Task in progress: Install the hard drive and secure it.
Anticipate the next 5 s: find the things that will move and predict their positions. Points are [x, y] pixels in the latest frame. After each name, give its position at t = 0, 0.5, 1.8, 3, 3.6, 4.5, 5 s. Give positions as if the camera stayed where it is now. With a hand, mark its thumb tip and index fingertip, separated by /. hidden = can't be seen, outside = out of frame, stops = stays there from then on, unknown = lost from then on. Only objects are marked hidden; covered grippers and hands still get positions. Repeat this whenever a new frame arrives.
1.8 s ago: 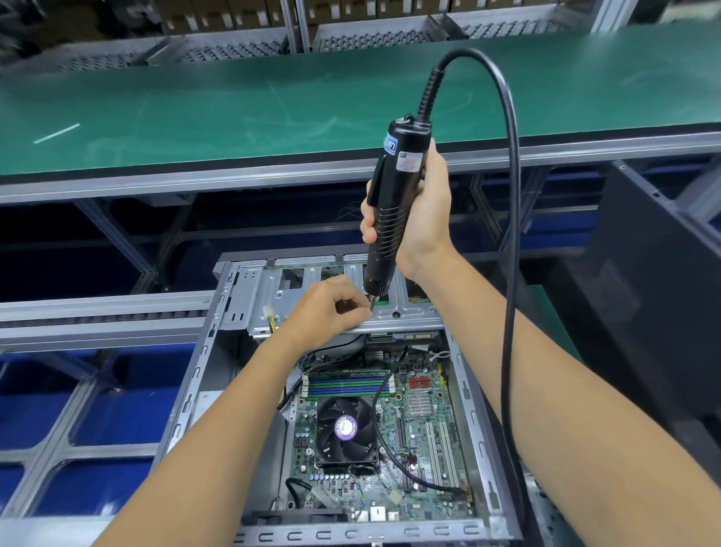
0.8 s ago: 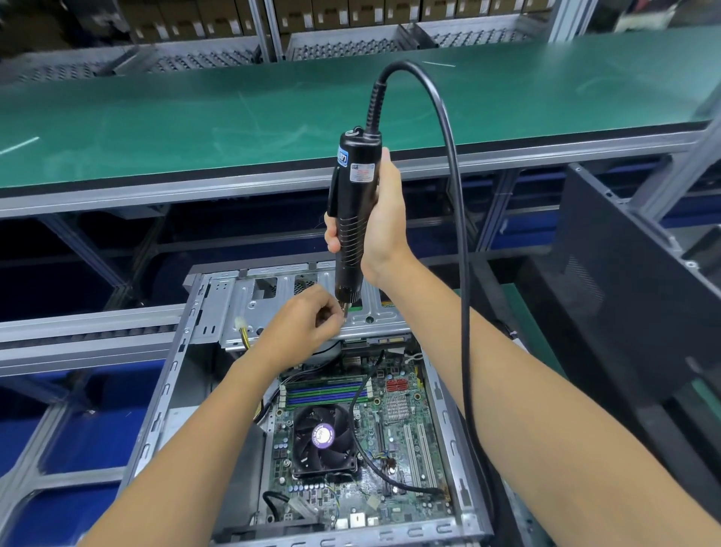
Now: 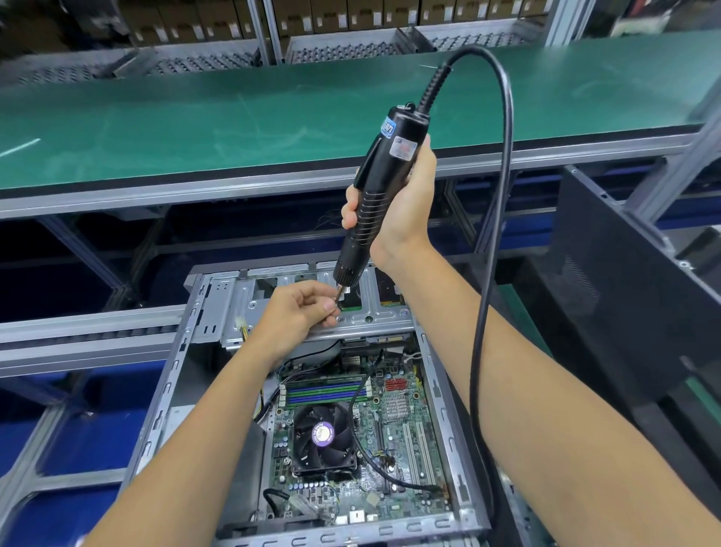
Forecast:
black corded electric screwdriver: [379, 194] [369, 199] [349, 199] [307, 217] [335, 210] [331, 212] [329, 213]
left hand: [329, 304]/[338, 298] [340, 310]/[341, 313] [348, 316]/[341, 311] [337, 315]/[340, 314] stops
right hand: [415, 134]/[363, 174] [401, 137]/[350, 183] [372, 127]/[330, 189] [267, 219]/[295, 239] [297, 199]/[316, 219] [290, 208]/[313, 228] [288, 206]/[312, 225]

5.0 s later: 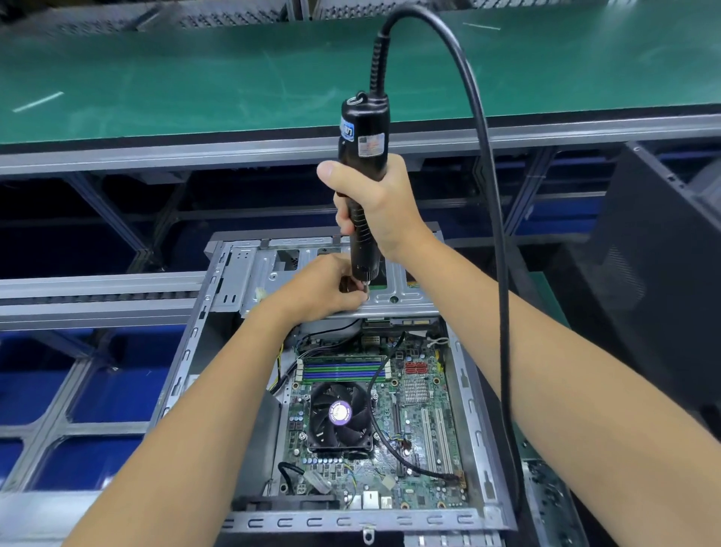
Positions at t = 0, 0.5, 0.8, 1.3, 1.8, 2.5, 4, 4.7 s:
black corded electric screwdriver: [364, 180] [387, 162] [401, 149] [400, 153] [388, 160] [369, 181] [360, 195] [360, 187]
left hand: [364, 294]/[359, 293] [361, 283]/[355, 283] [357, 279]/[357, 272] [356, 283]/[364, 282] [358, 287]/[362, 286] [356, 285]/[354, 289] [358, 294]/[363, 286] [357, 294]/[360, 291]
right hand: [319, 171]/[345, 193] [343, 137]/[363, 162] [365, 116]/[377, 138] [361, 118]/[374, 141] [342, 132]/[361, 155] [323, 165]/[345, 186] [314, 193]/[330, 216] [323, 184]/[344, 199]

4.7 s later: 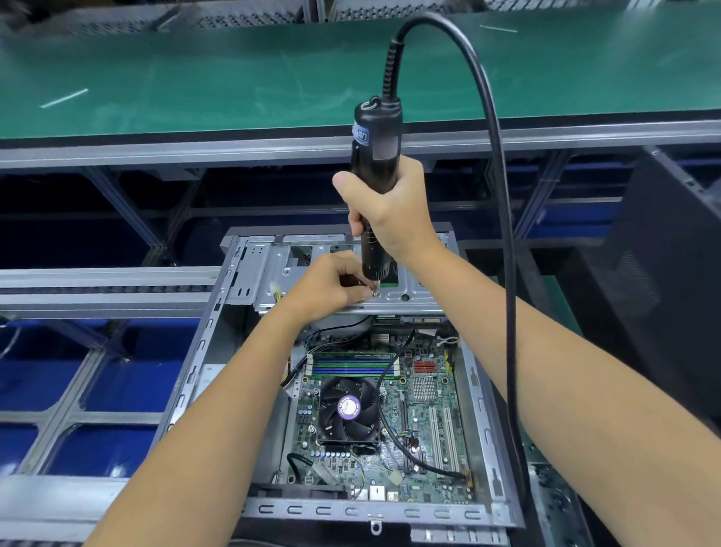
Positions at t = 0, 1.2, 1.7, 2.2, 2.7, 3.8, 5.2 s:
black corded electric screwdriver: [376, 184] [369, 185] [432, 155] [521, 181] [638, 292] [590, 413] [544, 436]
left hand: [368, 291]/[372, 288] [371, 294]/[372, 294] [382, 293]/[378, 289] [377, 293]/[378, 290] [376, 291]/[378, 294] [538, 294]/[542, 301] [526, 355]/[536, 356]
right hand: [340, 181]/[360, 196] [334, 186]/[349, 203] [391, 129]/[411, 163] [474, 137]/[489, 168] [564, 212]/[571, 240] [520, 353]/[522, 368] [499, 379]/[507, 390]

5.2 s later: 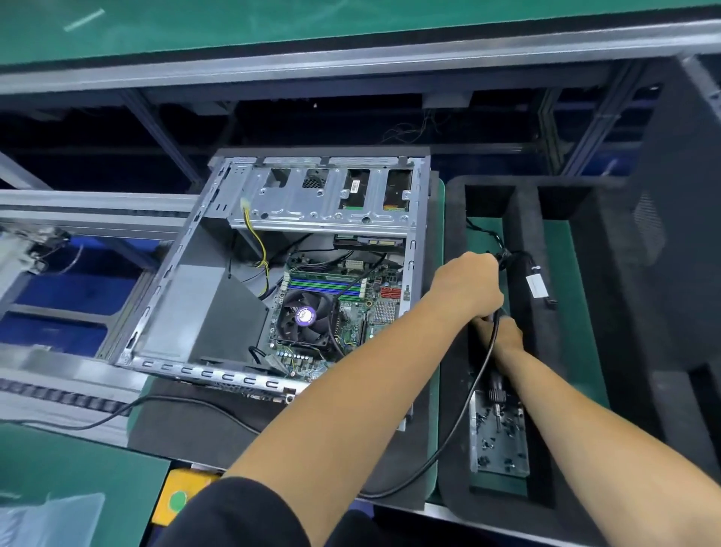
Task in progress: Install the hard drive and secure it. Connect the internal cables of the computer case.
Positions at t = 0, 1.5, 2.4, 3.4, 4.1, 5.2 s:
black corded electric screwdriver: [495, 367] hidden [442, 290] stops
black cable bundle with white labels: [513, 257] [513, 257] [497, 246] [576, 85] [374, 21] [269, 162]
left hand: [480, 285]/[484, 284] [480, 252]/[473, 243] [480, 299]/[482, 306] [580, 155]/[567, 136] [352, 4]/[379, 17] [241, 148]/[238, 174]
right hand: [471, 316]/[481, 328] [446, 275]/[446, 270] [481, 264]/[489, 245] [597, 56]/[631, 46] [410, 163]/[414, 135] [293, 243]/[294, 246]

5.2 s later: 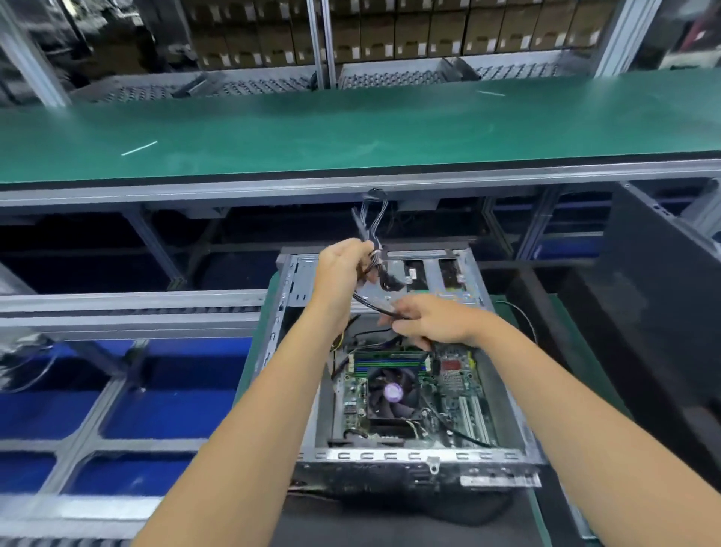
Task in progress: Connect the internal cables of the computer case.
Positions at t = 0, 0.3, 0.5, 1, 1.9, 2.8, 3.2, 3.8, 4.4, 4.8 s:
black cable bundle with white labels: [373, 257] [349, 301] [370, 302] [377, 317] [416, 338] [405, 357] [427, 363] [441, 367] [443, 377] [447, 372]
left hand: [368, 247]/[371, 267] [345, 270]/[350, 281] [364, 261]/[362, 308] [358, 274]/[366, 314] [420, 339]/[411, 355] [417, 327]/[430, 326] [445, 334]/[440, 326] [456, 334]/[449, 324] [449, 327]/[451, 325] [449, 324]/[451, 324]
right hand: [392, 321]/[386, 325] [409, 332]/[404, 343] [412, 318]/[409, 334] [425, 338]/[406, 339] [424, 313]/[420, 301] [424, 333]/[423, 344] [441, 339]/[431, 347] [449, 342]/[434, 340] [440, 339]/[431, 338] [440, 336]/[432, 339]

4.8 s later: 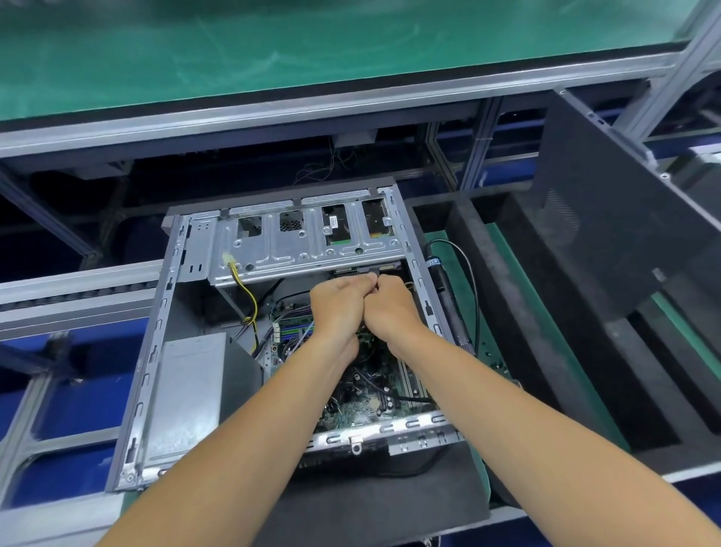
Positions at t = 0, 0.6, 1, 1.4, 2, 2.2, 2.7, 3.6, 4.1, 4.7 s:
black cable bundle with white labels: [367, 338] [336, 348] [338, 351] [323, 334] [330, 302] [314, 300] [311, 285] [318, 247] [333, 241] [353, 213]
left hand: [375, 277]/[377, 277] [347, 318]/[345, 316] [360, 329]/[341, 332] [351, 310]/[319, 334] [344, 276]/[328, 297] [319, 253]/[335, 265] [297, 318]/[284, 296] [298, 244]/[301, 263] [305, 242]/[310, 255] [309, 265]/[322, 237]
right hand: [367, 291]/[358, 296] [345, 316]/[364, 313] [363, 286]/[355, 315] [370, 271]/[338, 297] [288, 331]/[309, 310] [282, 315]/[293, 320] [305, 286]/[292, 282] [314, 247]/[315, 263] [331, 264]/[315, 271] [358, 219]/[352, 237]

